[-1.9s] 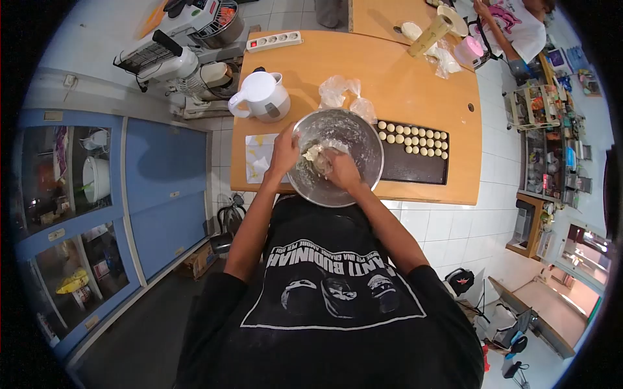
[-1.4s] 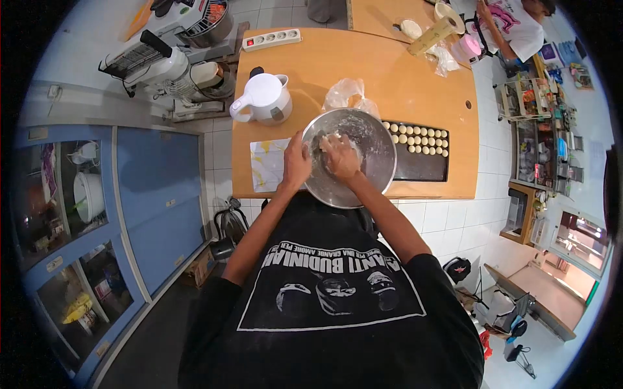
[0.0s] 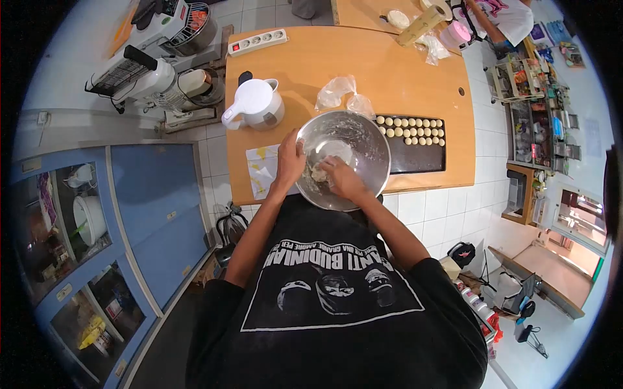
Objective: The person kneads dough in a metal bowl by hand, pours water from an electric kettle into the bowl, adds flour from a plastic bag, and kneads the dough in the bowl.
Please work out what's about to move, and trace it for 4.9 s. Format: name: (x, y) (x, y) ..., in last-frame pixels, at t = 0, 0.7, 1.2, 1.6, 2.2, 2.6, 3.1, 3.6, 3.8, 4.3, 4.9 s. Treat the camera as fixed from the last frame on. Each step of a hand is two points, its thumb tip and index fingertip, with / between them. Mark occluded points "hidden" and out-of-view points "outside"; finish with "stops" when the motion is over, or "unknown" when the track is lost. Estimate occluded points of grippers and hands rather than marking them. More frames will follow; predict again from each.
lump of pale dough: (319, 173) (350, 161) (341, 172) (329, 177) (322, 176) (316, 175) (327, 154) (314, 168) (318, 160) (342, 163) (332, 168)
right hand: (331, 184)/(319, 165) (351, 173)/(351, 152) (354, 179)/(346, 159) (334, 182)/(329, 166) (341, 193)/(333, 166) (327, 180)/(318, 164) (336, 168)/(334, 139) (325, 176)/(317, 157) (324, 171)/(321, 150) (341, 168)/(347, 140) (342, 165)/(345, 147)

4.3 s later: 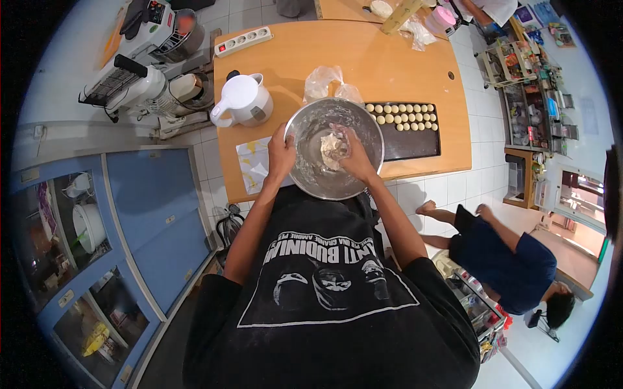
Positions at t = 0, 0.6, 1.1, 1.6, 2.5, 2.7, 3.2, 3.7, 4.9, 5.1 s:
lump of pale dough: (331, 150) (322, 157) (321, 169) (324, 159) (310, 150) (318, 139) (312, 153) (309, 146) (313, 151) (317, 156)
right hand: (330, 155)/(334, 126) (331, 152)/(333, 135) (326, 181)/(322, 158) (329, 168)/(327, 149) (321, 158)/(314, 141) (319, 151)/(322, 132) (321, 161)/(316, 137) (317, 157)/(312, 137) (326, 166)/(321, 139) (325, 164)/(320, 141)

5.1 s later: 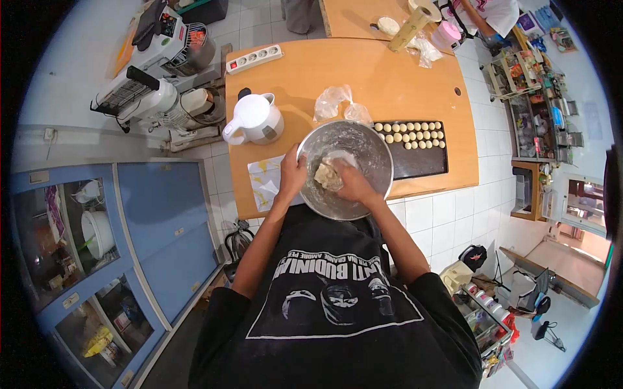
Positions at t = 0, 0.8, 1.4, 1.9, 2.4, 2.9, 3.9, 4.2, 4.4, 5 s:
clear plastic bag of white flour: (329, 103) (329, 103) (329, 103) (329, 103) (327, 104) (320, 109) (286, 106) (291, 169) (292, 180) (295, 194)
left hand: (304, 154)/(302, 142) (305, 151)/(303, 143) (308, 152)/(306, 147) (305, 139)/(307, 139) (322, 120)/(321, 107) (329, 121)/(328, 113) (297, 126)/(290, 110) (291, 189)/(285, 165) (293, 199)/(288, 175) (293, 209)/(294, 184)
right hand: (334, 184)/(330, 161) (332, 186)/(331, 165) (335, 183)/(332, 159) (335, 187)/(332, 164) (337, 183)/(339, 163) (352, 171)/(350, 163) (346, 169)/(345, 159) (347, 171)/(343, 161) stops

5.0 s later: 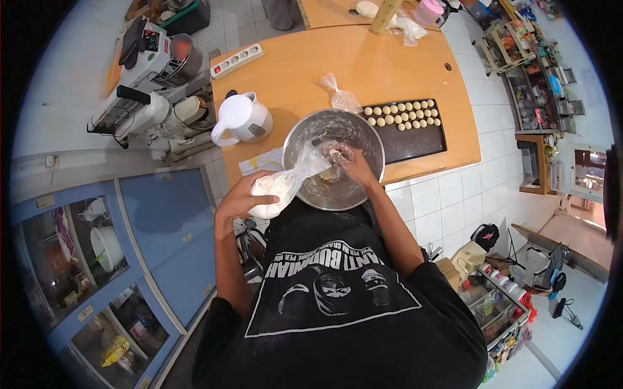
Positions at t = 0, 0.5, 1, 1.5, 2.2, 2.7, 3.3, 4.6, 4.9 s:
clear plastic bag of white flour: (279, 187) (281, 189) (284, 188) (276, 175) (304, 159) (312, 154) (295, 152) (280, 81) (291, 93)
left hand: (279, 202)/(280, 178) (280, 200)/(279, 189) (285, 199)/(283, 189) (272, 191)/(272, 172) (294, 180)/(287, 165) (303, 173)/(292, 157) (304, 165)/(303, 158) (272, 66)/(280, 67) (285, 91)/(285, 87)
right hand: (331, 155)/(327, 149) (331, 158)/(325, 152) (331, 156)/(327, 152) (333, 157)/(328, 154) (334, 151)/(330, 144) (336, 146)/(332, 133) (324, 161)/(323, 145) (334, 169)/(333, 152) (329, 184)/(321, 158)

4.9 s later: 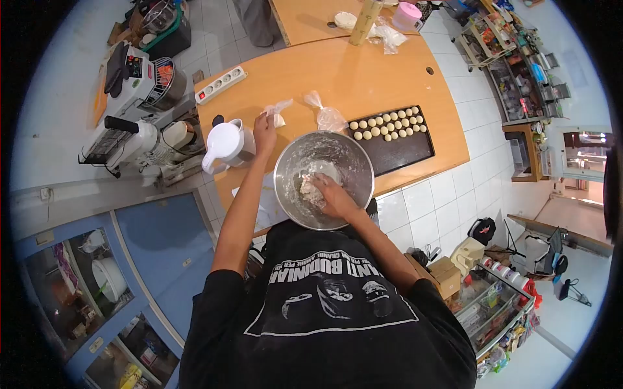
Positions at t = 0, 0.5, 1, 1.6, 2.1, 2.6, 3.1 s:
left hand: (270, 115)/(270, 111) (287, 148)/(281, 139) (288, 157)/(287, 148) (290, 158)/(287, 149) (288, 161)/(287, 153) stops
right hand: (321, 204)/(311, 180) (325, 209)/(313, 192) (326, 196)/(314, 181) (315, 190)/(303, 171) (328, 199)/(305, 183) (310, 191)/(303, 175) (335, 201)/(315, 186)

